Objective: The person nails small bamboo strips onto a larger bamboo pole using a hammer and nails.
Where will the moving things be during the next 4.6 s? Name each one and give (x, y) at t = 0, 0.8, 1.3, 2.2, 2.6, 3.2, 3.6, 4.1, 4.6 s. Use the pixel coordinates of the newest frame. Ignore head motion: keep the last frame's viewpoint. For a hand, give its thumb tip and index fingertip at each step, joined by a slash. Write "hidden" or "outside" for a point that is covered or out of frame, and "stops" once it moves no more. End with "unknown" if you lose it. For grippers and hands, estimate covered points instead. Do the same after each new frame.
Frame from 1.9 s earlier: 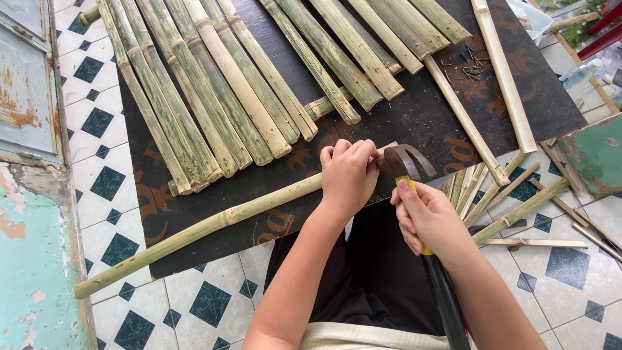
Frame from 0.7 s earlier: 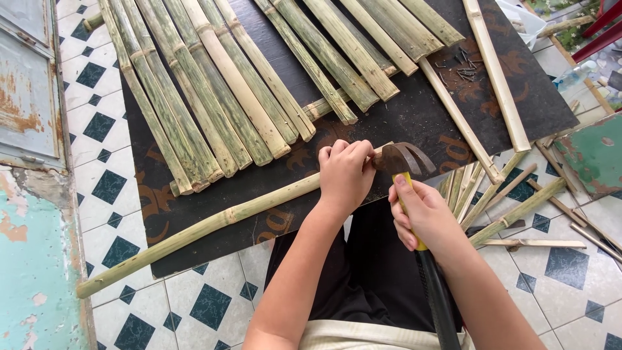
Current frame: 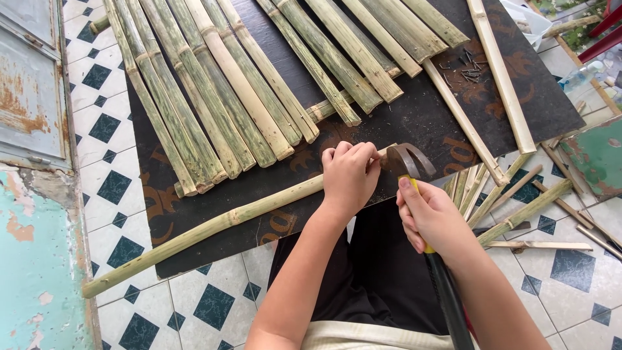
claw hammer with yellow and black handle: (420, 221) (419, 221) (414, 222) (413, 225) (414, 224) (402, 235) (409, 259) (366, 320) (352, 326)
right hand: (406, 176)/(397, 206) (407, 177)/(397, 207) (403, 180)/(394, 208) (409, 178)/(393, 210) (413, 177)/(395, 210) (382, 201)/(379, 223) (412, 250)/(407, 262) (351, 338)/(361, 329) (333, 343)/(345, 338)

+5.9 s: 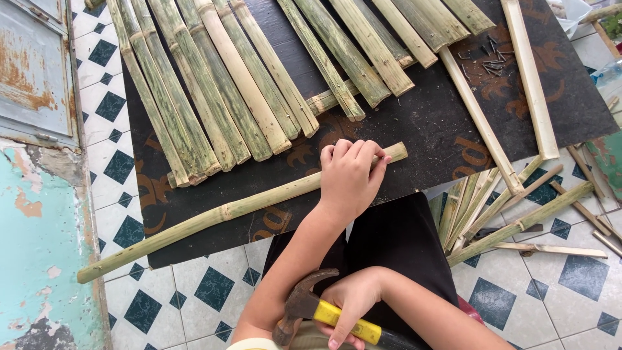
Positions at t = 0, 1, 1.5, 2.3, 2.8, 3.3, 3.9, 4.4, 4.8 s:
claw hammer with yellow and black handle: (354, 326) (353, 328) (356, 327) (446, 238) (430, 237) (433, 239) (434, 237) (433, 239) (439, 244)
right hand: (336, 345)/(344, 336) (336, 347)/(342, 337) (339, 348)/(346, 338) (448, 169)/(422, 199) (420, 177)/(405, 204) (423, 174)/(406, 203) (420, 173)/(409, 205) (420, 180)/(410, 212) (421, 197)/(413, 208)

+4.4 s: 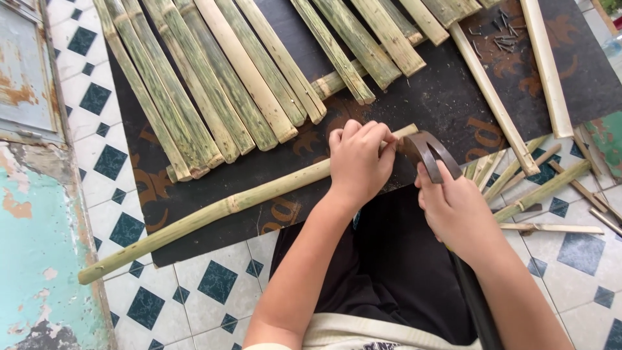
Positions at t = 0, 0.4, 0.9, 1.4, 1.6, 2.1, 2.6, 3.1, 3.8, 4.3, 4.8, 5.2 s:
claw hammer with yellow and black handle: (445, 226) (450, 230) (442, 228) (442, 229) (442, 229) (442, 229) (457, 231) (455, 231) (443, 229) stops
right hand: (431, 164)/(420, 198) (431, 181)/(422, 193) (428, 165)/(415, 195) (429, 168)/(414, 193) (431, 171)/(417, 198) (430, 171)/(414, 198) (440, 169)/(431, 193) (437, 169)/(426, 189) (424, 170)/(415, 189) (434, 165)/(416, 197) stops

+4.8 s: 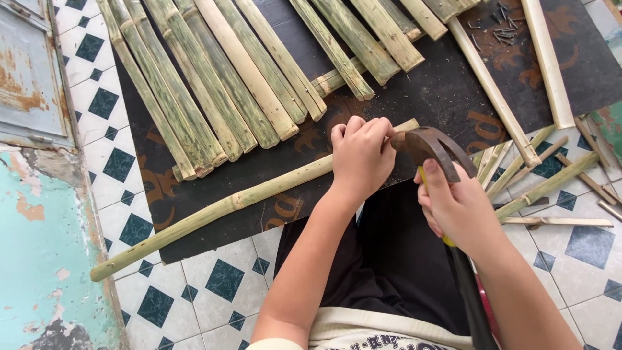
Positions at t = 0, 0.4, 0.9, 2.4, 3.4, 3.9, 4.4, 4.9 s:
left hand: (386, 143)/(389, 141) (392, 137)/(389, 142) (392, 140)/(389, 142) (390, 142)/(389, 140) (390, 141)/(389, 143) (400, 140)/(390, 131) (393, 139)/(390, 135) (387, 141)/(390, 134)
right hand: (435, 156)/(417, 190) (436, 158)/(420, 184) (445, 156)/(424, 183) (432, 162)/(417, 187) (428, 166)/(420, 189) (433, 163)/(426, 183) (423, 167)/(419, 187) (418, 161)/(416, 181)

